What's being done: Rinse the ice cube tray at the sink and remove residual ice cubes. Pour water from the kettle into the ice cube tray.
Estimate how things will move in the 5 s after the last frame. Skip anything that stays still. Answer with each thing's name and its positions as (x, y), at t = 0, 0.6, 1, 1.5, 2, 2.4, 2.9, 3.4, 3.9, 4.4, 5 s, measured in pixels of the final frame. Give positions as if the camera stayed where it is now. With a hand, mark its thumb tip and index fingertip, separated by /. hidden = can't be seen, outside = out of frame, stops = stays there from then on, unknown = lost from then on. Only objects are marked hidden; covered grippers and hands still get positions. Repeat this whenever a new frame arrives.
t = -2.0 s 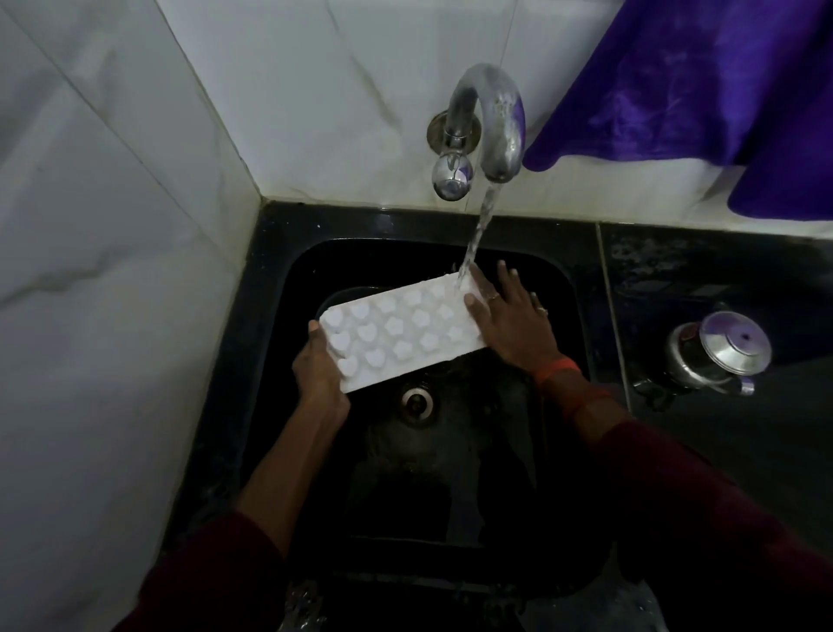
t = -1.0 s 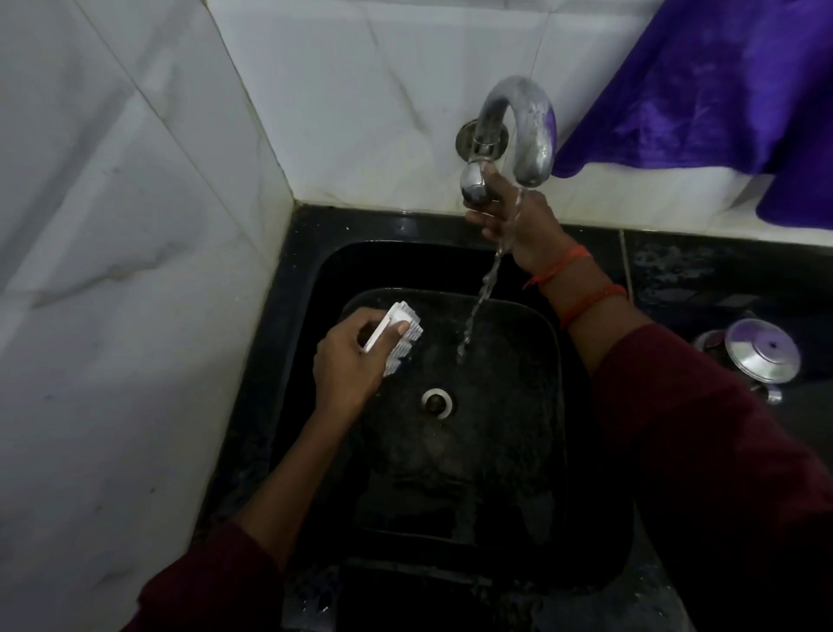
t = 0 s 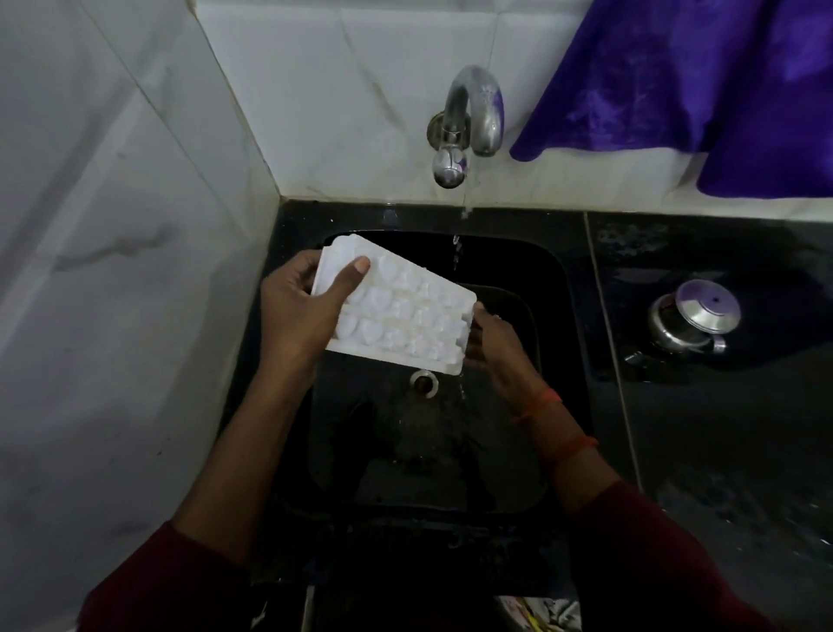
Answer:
white ice cube tray: (394, 305) (421, 345) (470, 364) (600, 394) (705, 416) stops
small steel kettle with lid: (692, 317) (692, 317) (692, 317) (692, 317) (692, 317) (692, 317) (692, 317) (705, 316) (755, 317) outside outside
left hand: (364, 262)/(354, 260) (339, 289)/(358, 302) (387, 331)/(401, 330) (509, 387)/(501, 357) (615, 416)/(608, 380) (614, 408)/(604, 385) (610, 407)/(607, 392) (610, 408)/(606, 393) (612, 411)/(608, 397) stops
right hand: (476, 309)/(456, 319) (511, 331)/(494, 337) (558, 386)/(551, 370) (683, 433)/(689, 401) (784, 452)/(790, 419) (770, 405)/(771, 389) (722, 332)/(695, 355) (731, 331)/(714, 345) (809, 341)/(781, 360) outside outside

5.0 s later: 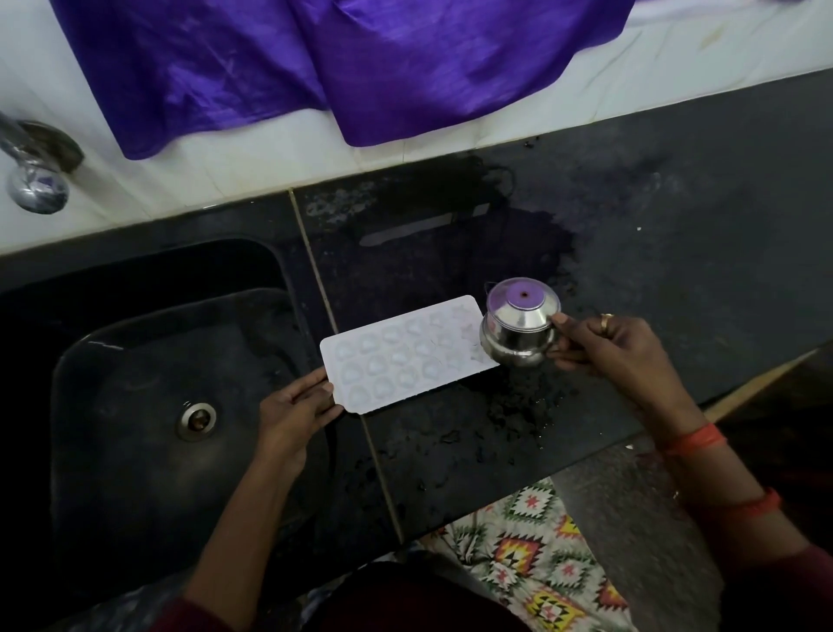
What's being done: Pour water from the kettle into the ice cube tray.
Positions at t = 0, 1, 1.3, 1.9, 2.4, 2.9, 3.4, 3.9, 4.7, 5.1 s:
small steel kettle with lid: (521, 321) (509, 327) (509, 328) (518, 336) (520, 351) (520, 351) (519, 350) (529, 370) (526, 372) (510, 365)
right hand: (558, 313)/(552, 346) (539, 312)/(540, 343) (539, 312)/(539, 344) (554, 328)/(553, 356) (553, 341)/(554, 371) (549, 340)/(550, 367) (550, 344)/(551, 368) (562, 358)/(562, 385) (559, 364)/(564, 393) (541, 362)/(545, 383)

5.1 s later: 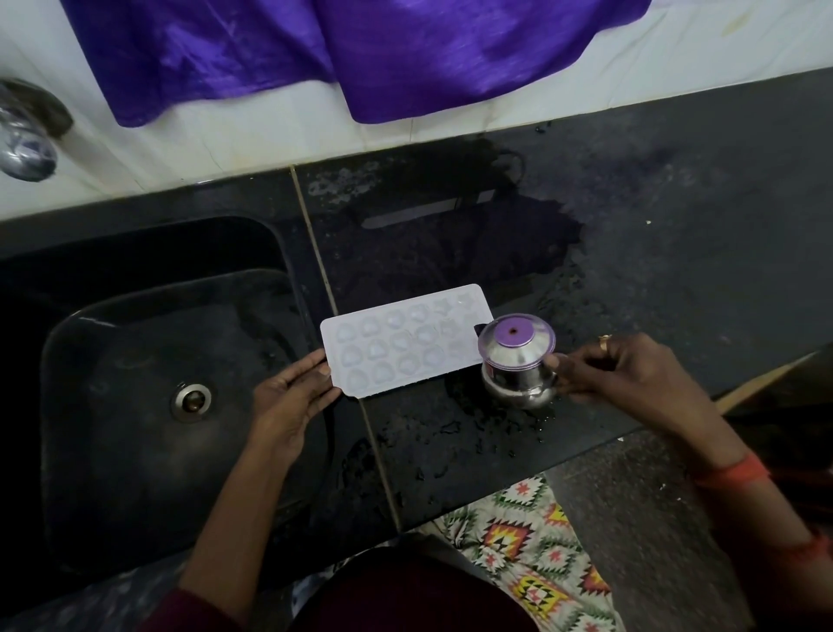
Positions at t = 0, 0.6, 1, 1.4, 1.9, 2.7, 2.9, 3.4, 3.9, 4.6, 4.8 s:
small steel kettle with lid: (517, 358) (510, 367) (513, 370) (507, 351) (505, 346) (491, 320) (488, 321) (485, 320) (474, 315) stops
right hand: (551, 356)/(553, 377) (535, 362)/(546, 382) (537, 363)/(548, 383) (537, 346)/(540, 365) (529, 337)/(535, 356) (515, 308)/(519, 328) (511, 307)/(517, 329) (509, 312)/(513, 329) (497, 297)/(509, 327) (490, 293)/(508, 321) (489, 295)/(507, 322)

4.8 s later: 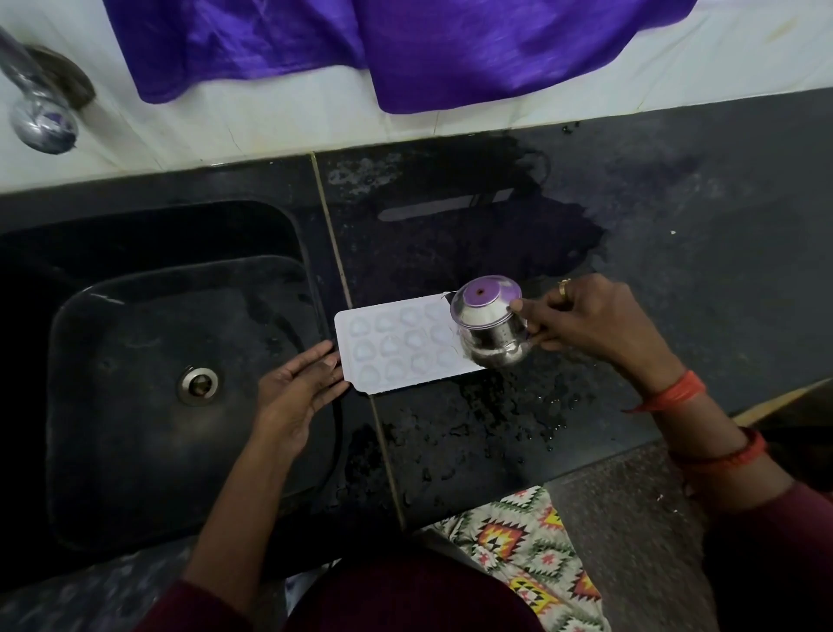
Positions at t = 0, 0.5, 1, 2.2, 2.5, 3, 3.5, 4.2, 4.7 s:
small steel kettle with lid: (489, 321) (489, 322) (488, 316) (498, 341) (500, 343) (502, 341) (499, 333) (508, 356) (509, 369)
right hand: (512, 300)/(528, 328) (511, 301)/(529, 330) (514, 300)/(527, 329) (521, 326)/(539, 352) (522, 326)/(540, 353) (521, 324)/(540, 351) (523, 318)/(541, 343) (536, 342)/(552, 367) (535, 354)/(552, 380)

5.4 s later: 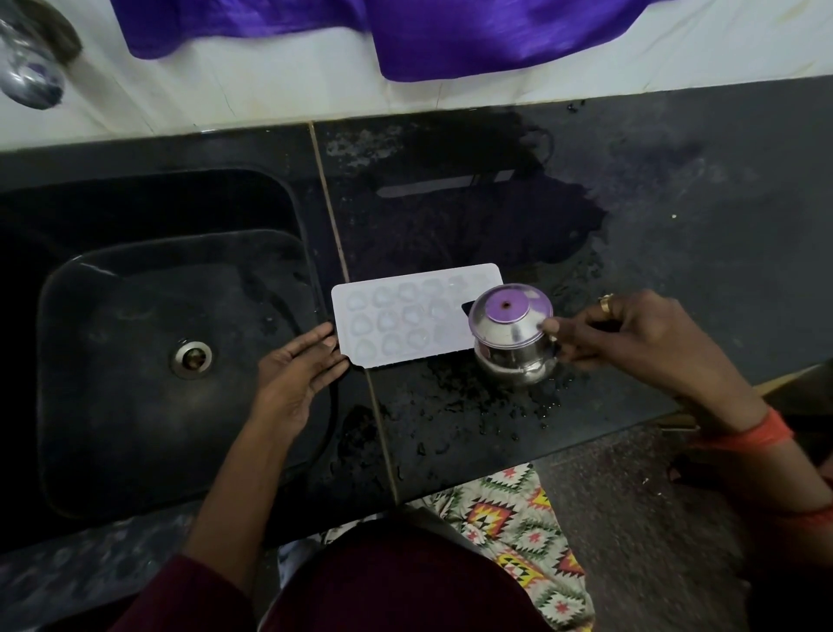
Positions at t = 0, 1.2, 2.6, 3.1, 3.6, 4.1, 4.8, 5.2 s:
small steel kettle with lid: (513, 332) (476, 346) (476, 324) stops
right hand: (546, 324)/(557, 346) (498, 329)/(523, 358) (508, 314)/(521, 335) (501, 307)/(521, 334) (494, 303)/(517, 332) stops

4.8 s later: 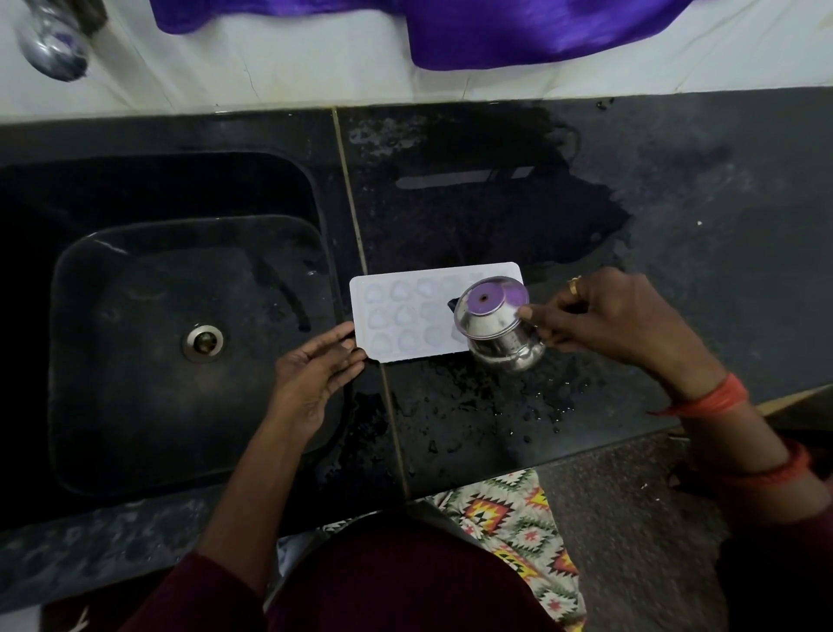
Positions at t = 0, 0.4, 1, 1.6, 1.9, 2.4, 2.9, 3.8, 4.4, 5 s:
small steel kettle with lid: (497, 323) (498, 321) (492, 298) (489, 294) (488, 295) (486, 297) (486, 296) (479, 279) (464, 283) (456, 284)
right hand: (520, 304)/(538, 332) (520, 304)/(540, 332) (520, 281)/(536, 308) (511, 272)/(528, 299) (510, 272)/(526, 300) (507, 275)/(524, 302) (507, 275)/(525, 302) (506, 262)/(523, 287) (485, 261)/(506, 287) (476, 263)/(496, 286)

